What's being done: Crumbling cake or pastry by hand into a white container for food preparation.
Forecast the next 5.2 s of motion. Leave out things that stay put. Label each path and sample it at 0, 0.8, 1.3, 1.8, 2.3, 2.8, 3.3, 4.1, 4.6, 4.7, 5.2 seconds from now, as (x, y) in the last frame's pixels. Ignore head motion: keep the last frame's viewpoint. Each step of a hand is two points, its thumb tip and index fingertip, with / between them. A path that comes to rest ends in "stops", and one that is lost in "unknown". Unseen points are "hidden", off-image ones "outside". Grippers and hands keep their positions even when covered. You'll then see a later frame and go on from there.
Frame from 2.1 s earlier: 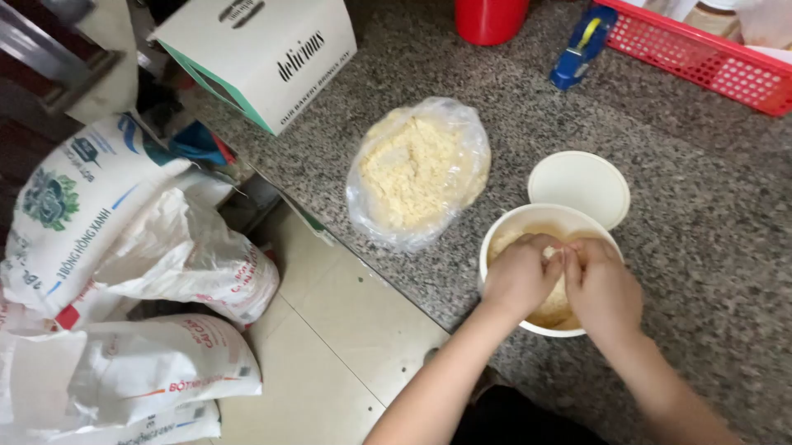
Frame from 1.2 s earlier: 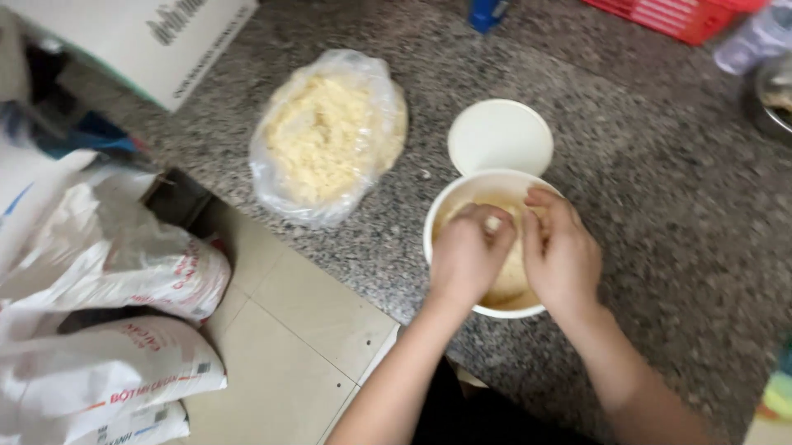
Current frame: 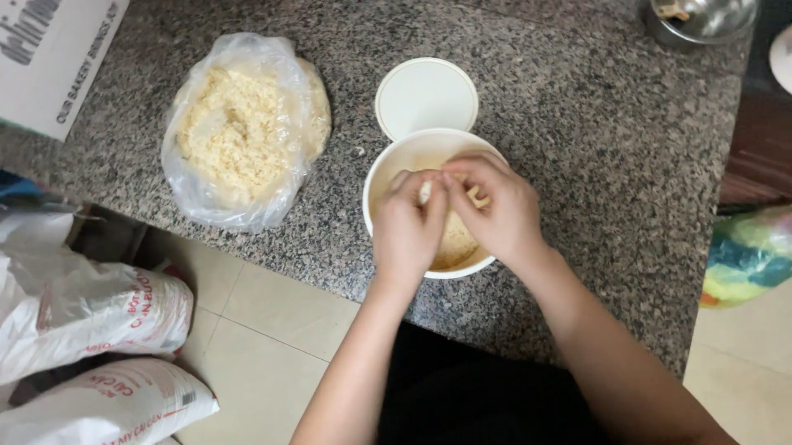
pale piece of pastry: (427, 190) (353, 157) (369, 164) (393, 174) (422, 199) (435, 198) (421, 198) (423, 192) (435, 214) (436, 213) (428, 214)
left hand: (439, 183)/(446, 181) (358, 152)/(363, 151) (366, 160)/(363, 161) (415, 173)/(422, 166) (443, 198)/(441, 192) (425, 195)/(441, 183) (427, 206)/(424, 168) (403, 194)/(417, 182) (453, 214)/(463, 209) (457, 216)/(464, 208) (451, 209)/(455, 204)
right hand: (444, 182)/(441, 169) (472, 185)/(459, 174) (484, 183)/(474, 174) (454, 185)/(452, 176) (462, 192)/(460, 187) (478, 185)/(469, 188) (451, 207)/(449, 201) (491, 182)/(480, 182) (477, 187)/(469, 188) (472, 189)/(466, 188) (481, 188)/(473, 182)

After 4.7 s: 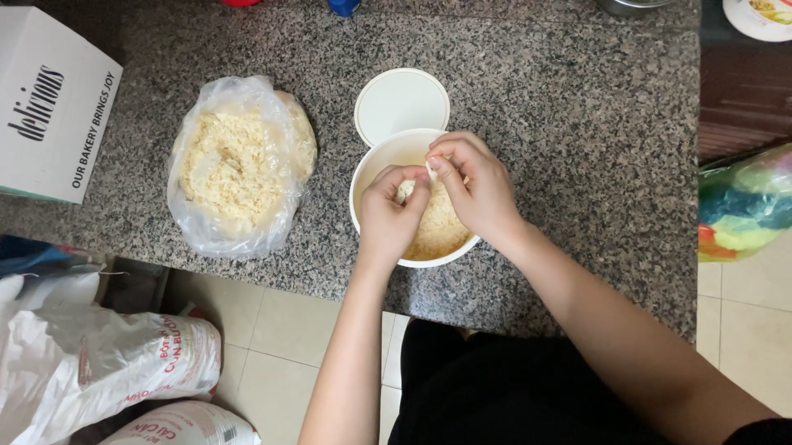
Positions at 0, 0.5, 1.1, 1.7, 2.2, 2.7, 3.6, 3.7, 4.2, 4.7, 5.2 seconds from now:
pale piece of pastry: (408, 185) (401, 187) (396, 184) (388, 182) (427, 175) (405, 180) (382, 178) (377, 178) (390, 181) (379, 179) (389, 181)
left hand: (427, 185)/(432, 177) (420, 178)/(424, 174) (414, 176)/(416, 174) (402, 171)/(407, 166) (411, 171)/(420, 171) (418, 182)/(415, 158) (398, 167)/(381, 151) (392, 164)/(378, 151) (410, 169)/(391, 153) (395, 164)/(374, 152) (409, 167)/(390, 153)
right hand: (436, 158)/(431, 159) (445, 157)/(437, 153) (442, 163)/(441, 159) (449, 151)/(449, 150) (443, 155)/(438, 156) (450, 148)/(448, 147) (453, 151)/(448, 146) (457, 147)/(453, 143) (424, 174)/(426, 167) (452, 151)/(449, 146) (424, 169)/(424, 158)

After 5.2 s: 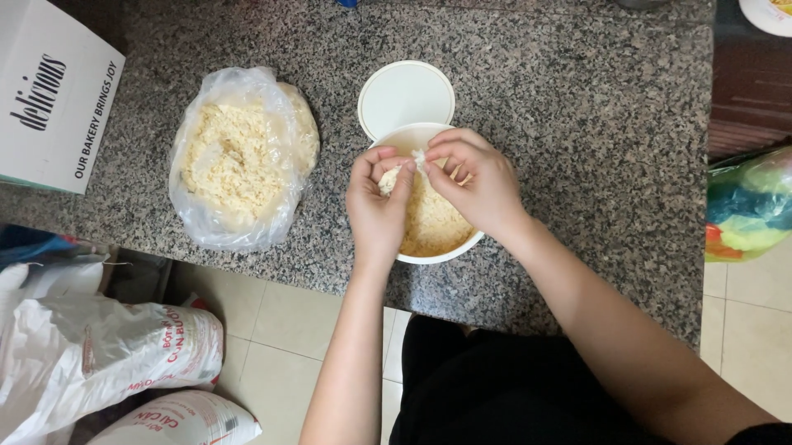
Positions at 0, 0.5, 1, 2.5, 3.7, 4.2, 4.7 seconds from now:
pale piece of pastry: (391, 179) (390, 180) (413, 179) (395, 169) (400, 164) (395, 173) (399, 180)
left hand: (411, 165)/(392, 151) (410, 171)/(390, 150) (438, 185)/(426, 162) (397, 179)/(381, 137) (407, 167)/(400, 148) (401, 170)/(410, 157) (416, 170)/(420, 170)
right hand: (427, 168)/(427, 157) (439, 161)/(439, 154) (444, 149)/(442, 148) (425, 171)/(424, 167) (426, 173)/(424, 161) (458, 149)/(455, 145) (429, 169)/(428, 160)

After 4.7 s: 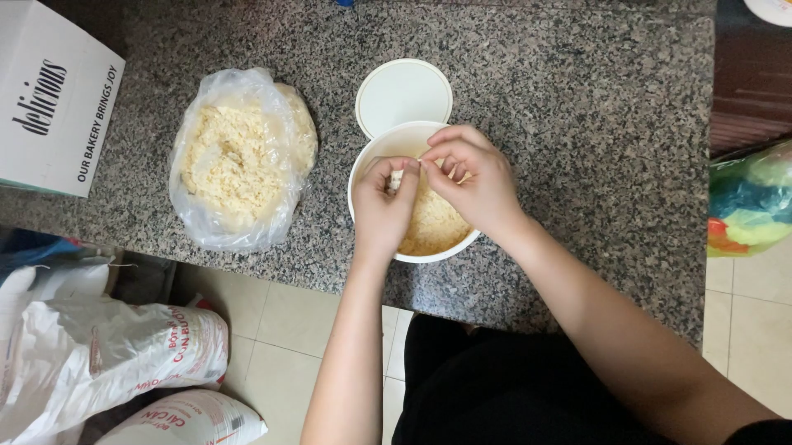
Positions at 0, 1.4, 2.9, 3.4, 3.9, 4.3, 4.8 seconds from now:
left hand: (414, 168)/(418, 168) (397, 175)/(407, 149) (404, 168)/(405, 162) (426, 176)/(422, 169) (409, 169)/(412, 161) (410, 167)/(413, 157) (402, 170)/(402, 159)
right hand: (427, 167)/(426, 158) (424, 169)/(424, 158) (445, 148)/(442, 143) (427, 160)/(424, 157) (427, 160)/(425, 155) (428, 165)/(426, 159) (442, 152)/(439, 146)

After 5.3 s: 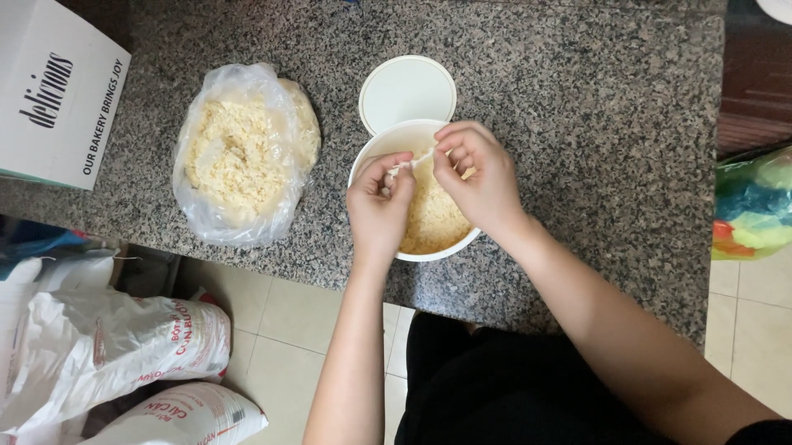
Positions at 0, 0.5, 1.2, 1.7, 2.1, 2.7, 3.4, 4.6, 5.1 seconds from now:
left hand: (409, 173)/(412, 157) (406, 177)/(396, 149) (409, 174)/(399, 148) (415, 173)/(403, 149) (407, 165)/(398, 150) (404, 168)/(396, 148) (399, 174)/(388, 151) (371, 146)/(394, 139) (411, 166)/(408, 147)
right hand: (441, 155)/(439, 149) (439, 159)/(436, 152) (431, 165)/(427, 147) (422, 174)/(414, 156) (426, 169)/(420, 151) (425, 170)/(423, 163) (445, 154)/(433, 155) (414, 188)/(415, 170) (427, 163)/(418, 161)

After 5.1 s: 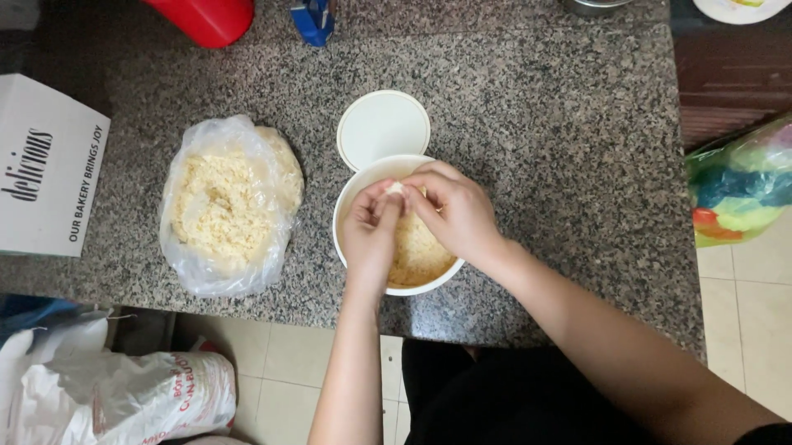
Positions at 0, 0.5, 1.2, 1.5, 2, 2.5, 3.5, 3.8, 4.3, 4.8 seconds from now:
left hand: (397, 198)/(391, 180) (386, 196)/(374, 174) (389, 197)/(394, 186) (395, 198)/(389, 175) (395, 197)/(371, 174) (392, 195)/(367, 177) (395, 200)/(373, 180) (397, 204)/(378, 181) (389, 202)/(369, 181) (391, 205)/(369, 181)
right hand: (411, 194)/(403, 193) (420, 182)/(414, 181) (412, 183)/(408, 184) (419, 189)/(418, 185) (423, 188)/(419, 182) (429, 181)/(426, 178) (424, 180)/(422, 177) (409, 198)/(408, 185) (439, 169)/(434, 168) (428, 178)/(424, 172)

